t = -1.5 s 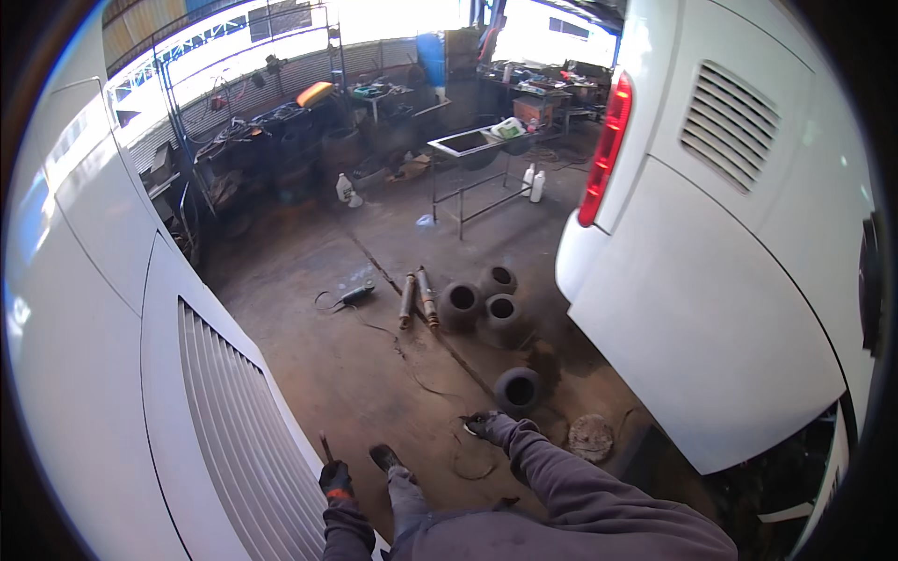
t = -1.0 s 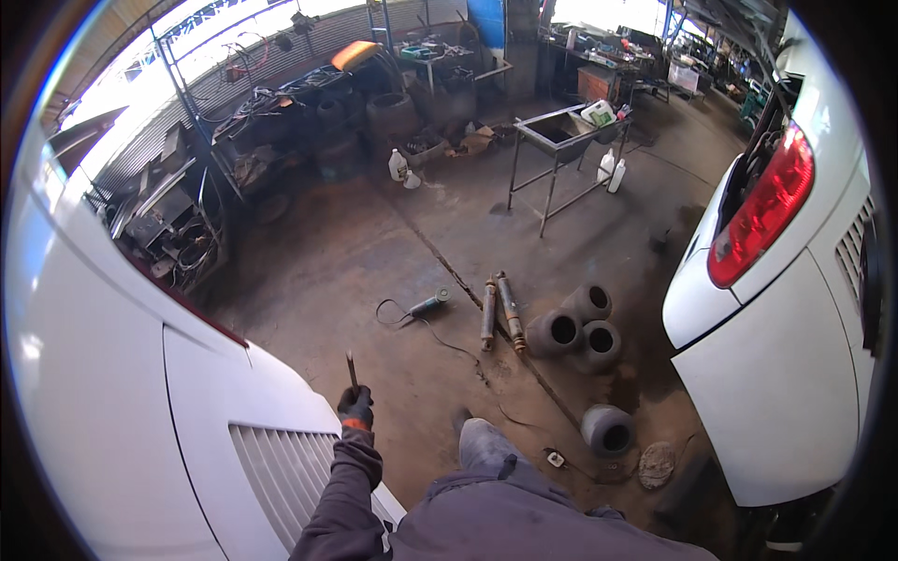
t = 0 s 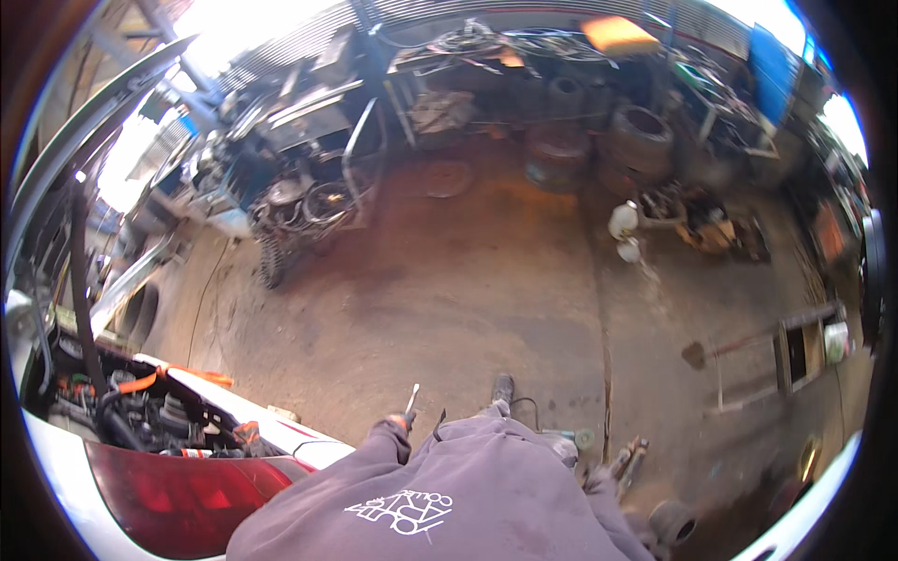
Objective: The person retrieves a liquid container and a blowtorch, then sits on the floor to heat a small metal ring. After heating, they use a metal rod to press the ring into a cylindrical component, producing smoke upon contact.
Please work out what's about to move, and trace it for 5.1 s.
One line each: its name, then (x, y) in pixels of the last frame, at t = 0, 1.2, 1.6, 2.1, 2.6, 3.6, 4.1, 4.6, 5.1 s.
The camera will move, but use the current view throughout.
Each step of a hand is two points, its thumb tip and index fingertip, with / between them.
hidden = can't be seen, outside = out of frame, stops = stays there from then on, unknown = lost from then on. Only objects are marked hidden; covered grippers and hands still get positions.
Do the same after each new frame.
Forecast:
long metal chisel rod: (411, 403) (531, 221) (577, 189) (644, 169) (642, 215) (723, 175) (740, 190) (756, 204) (778, 209)
left hand: (421, 414)/(415, 422) (531, 234)/(528, 234) (576, 193)/(571, 190) (643, 176)/(637, 171) (639, 223)/(636, 218) (724, 178)/(719, 179) (728, 198)/(721, 198) (760, 213)/(757, 217) (780, 218)/(776, 217)
right hand: (591, 478)/(596, 465) (657, 352)/(655, 359) (652, 347)/(649, 354) (650, 355)/(647, 358) (728, 332)/(725, 336) (775, 284)/(770, 293) (778, 290)/(773, 297) (813, 293)/(808, 302) (817, 286)/(815, 295)

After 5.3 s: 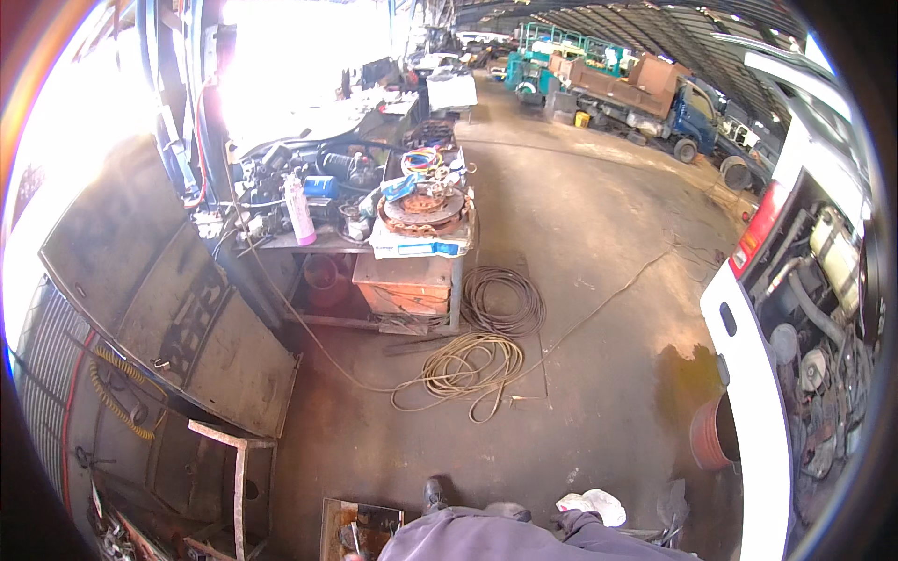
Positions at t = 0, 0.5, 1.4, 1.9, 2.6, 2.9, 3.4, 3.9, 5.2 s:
long metal chisel rod: (354, 540) (377, 342) hidden hidden (457, 277) (394, 225) (394, 211) (450, 189) (481, 204)
silver oil bottle with green label: (356, 224) (356, 224) (354, 224) (339, 226) (345, 221) (357, 218) (354, 197) (403, 173) (416, 191)
small round gray bottle cap: hidden hidden hidden hidden (358, 241) (380, 244) (383, 225) (436, 198) (465, 222)
left hand: (357, 517)/(354, 526) (403, 341)/(408, 343) (362, 237)/(358, 235) (335, 235)/(339, 244) (345, 227)/(357, 239) (365, 230)/(374, 241) (373, 212)/(375, 222) (345, 178)/(339, 176) (400, 195)/(404, 193)
right hand: (550, 518)/(555, 515) (509, 404)/(511, 389) (518, 424)/(523, 434) (494, 412)/(498, 422) (446, 288)/(452, 293) (384, 239)/(392, 239) (380, 224)/(395, 225) (430, 201)/(442, 201) (464, 217)/(475, 226)

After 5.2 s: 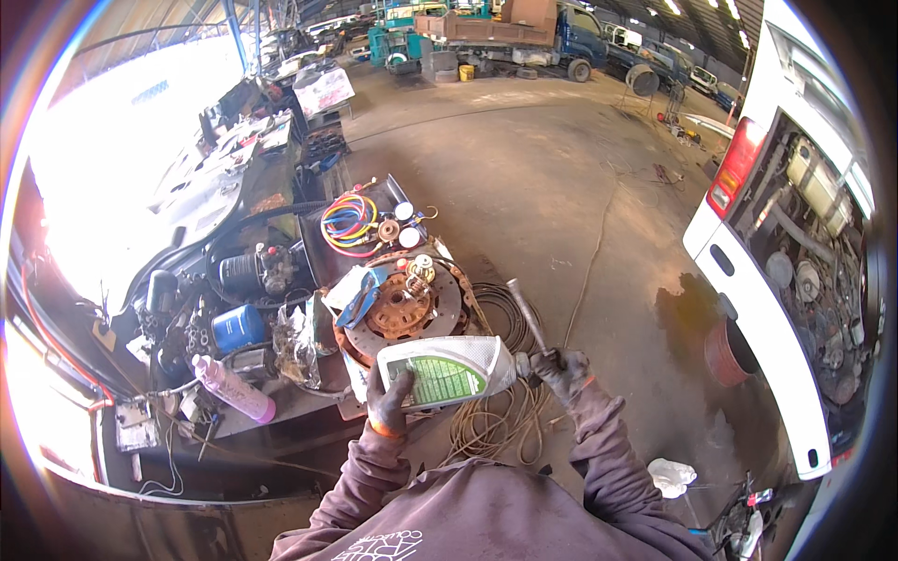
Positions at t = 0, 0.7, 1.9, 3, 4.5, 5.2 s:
long metal chisel rod: (533, 325) (526, 332) (537, 334) (559, 360) (740, 451) hidden
silver oil bottle with green label: (442, 372) (428, 377) (445, 371) (514, 305) (745, 376) (787, 515)
small round gray bottle cap: (523, 365) (521, 371) (529, 377) (537, 368) (733, 443) hidden
small teal lighter: hidden hidden hidden (551, 425) (704, 498) hidden
left hand: (406, 374)/(402, 356) (390, 384)/(382, 355) (407, 375)/(394, 344) (507, 297)/(467, 208) (767, 368)/(757, 286) (801, 497)/(811, 477)
right hand: (527, 366)/(534, 360) (517, 373)/(511, 362) (522, 381)/(522, 362) (541, 381)/(534, 350) (731, 458)/(734, 435) unknown

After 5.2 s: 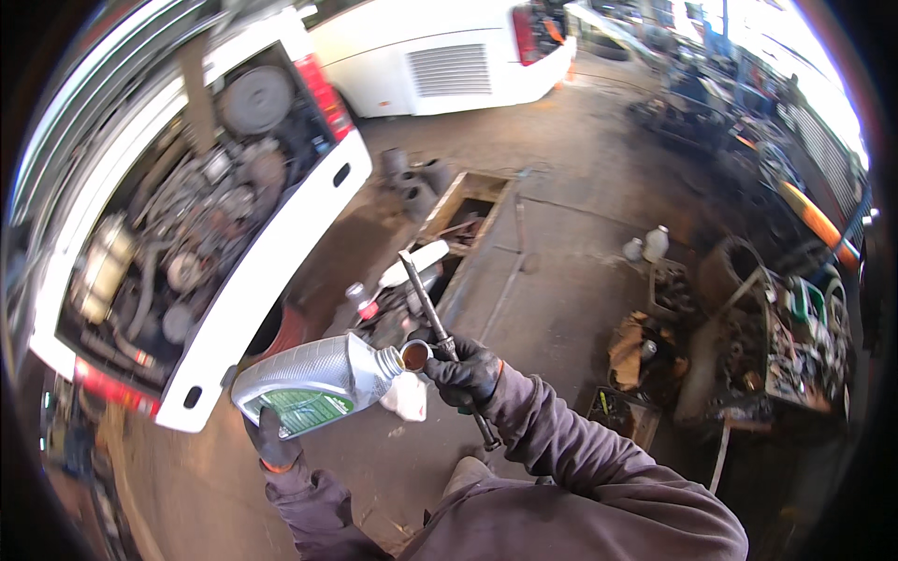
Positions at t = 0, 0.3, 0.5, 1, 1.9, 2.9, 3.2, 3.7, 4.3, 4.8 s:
long metal chisel rod: (446, 344) (544, 249) (587, 211) (615, 119) (545, 55) (444, 44) (421, 46) (379, 58) (334, 86) (313, 106)
silver oil bottle with green label: (312, 386) (423, 264) (501, 205) (576, 95) (484, 73) (424, 82) (404, 74) (376, 80) (336, 99) (321, 111)
small round gray bottle cap: (415, 355) (518, 244) (565, 204) (602, 118) (541, 58) (445, 47) (420, 48) (383, 59) (342, 84) (320, 103)
small teal lighter: (481, 450) (547, 321) (573, 254) (610, 142) (549, 64) (452, 48) (428, 49) (390, 59) hidden hidden
left hand: (270, 412)/(253, 377) (372, 300)/(371, 275) (455, 256)/(454, 238) (561, 175)/(548, 162) (491, 110)/(481, 111) (434, 109)/(429, 113) (411, 98)/(404, 99) (384, 103)/(377, 105) (351, 120)/(346, 123) (336, 131)/(333, 134)
right hand: (427, 364)/(413, 343) (527, 253)/(517, 244) (573, 208)/(569, 204) (606, 119)/(600, 119) (545, 56)/(540, 58) (448, 44)/(442, 48) (424, 46)/(418, 50) (384, 57)/(379, 61) (343, 83)/(339, 86) (318, 103)/(317, 106)

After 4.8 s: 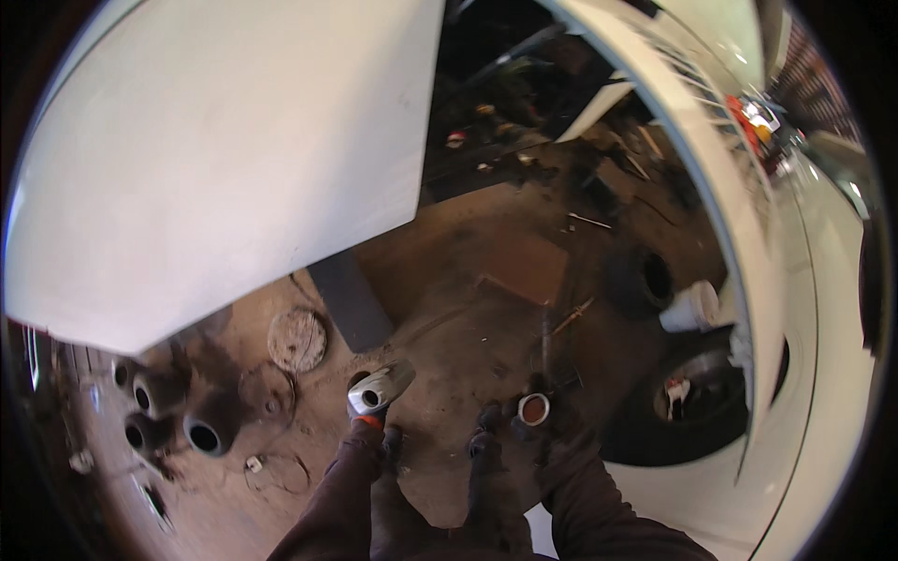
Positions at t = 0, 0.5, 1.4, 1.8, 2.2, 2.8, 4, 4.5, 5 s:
long metal chisel rod: (546, 358) (479, 294) (432, 332) (442, 334) (433, 350) (430, 351) (425, 372) stops
silver oil bottle with green label: (380, 387) (363, 407) (336, 423) (364, 411) stops
small round gray bottle cap: (533, 410) (498, 329) (432, 340) (439, 342) (425, 357) (418, 357) (320, 336) (339, 336) (370, 335)
brass gas blowtorch with hose: (571, 317) (571, 317) (571, 317) (571, 317) (571, 317) (571, 317) (564, 311) (570, 318) (581, 300)
left hand: (388, 390)/(376, 373) (372, 415)/(359, 408) (343, 419)/(336, 416) (381, 417)/(375, 410) (434, 372)/(428, 350) (425, 368)/(421, 352) (325, 340)/(311, 327) (407, 333)/(405, 313) (525, 354)/(523, 348)
right hand: (539, 401)/(525, 382) (495, 326)/(481, 324) (440, 342)/(425, 336) (450, 345)/(431, 339) (436, 362)/(422, 355) (430, 359)/(419, 354) (525, 325)/(528, 327) (554, 329)/(549, 332) (538, 336)/(538, 333)

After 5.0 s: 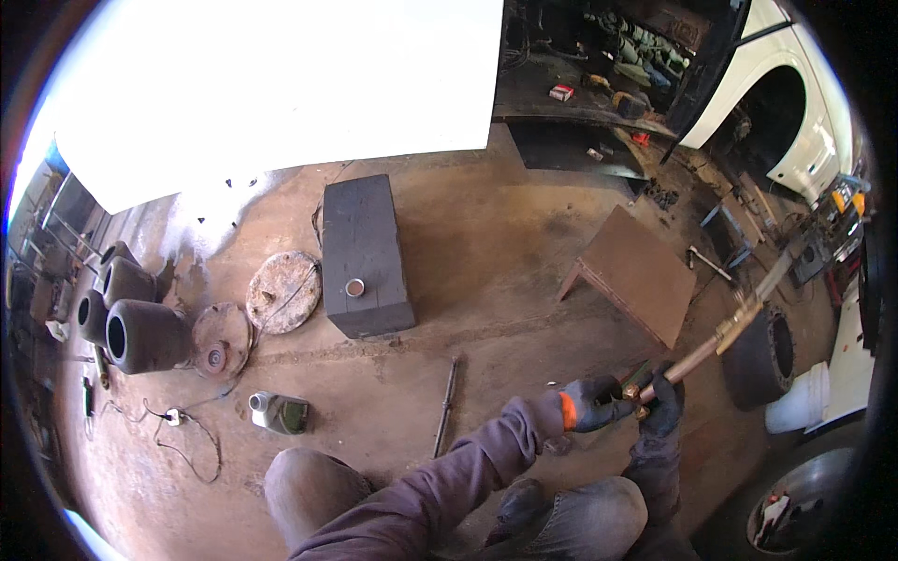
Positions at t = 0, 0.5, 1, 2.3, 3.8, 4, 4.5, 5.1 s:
brass gas blowtorch with hose: (730, 332) (626, 235) (709, 258) (756, 358) (741, 337) (743, 339) (735, 328) (689, 334)
small teal lighter: hidden hidden (703, 318) (751, 278) (739, 258) (741, 260) hidden hidden
left hand: (629, 411)/(623, 402) (604, 363)/(616, 378) (593, 378)/(601, 375) (621, 431)/(624, 408) (614, 421)/(616, 397) (615, 421)/(617, 398) (616, 415)/(617, 398) (613, 392)/(614, 371)
right hand: (660, 378)/(658, 376) (607, 337)/(604, 331) (702, 292)/(699, 282) (756, 260)/(757, 254) (745, 235)/(747, 231) (748, 236)/(748, 231) (740, 288)/(719, 289) (663, 361)/(634, 357)

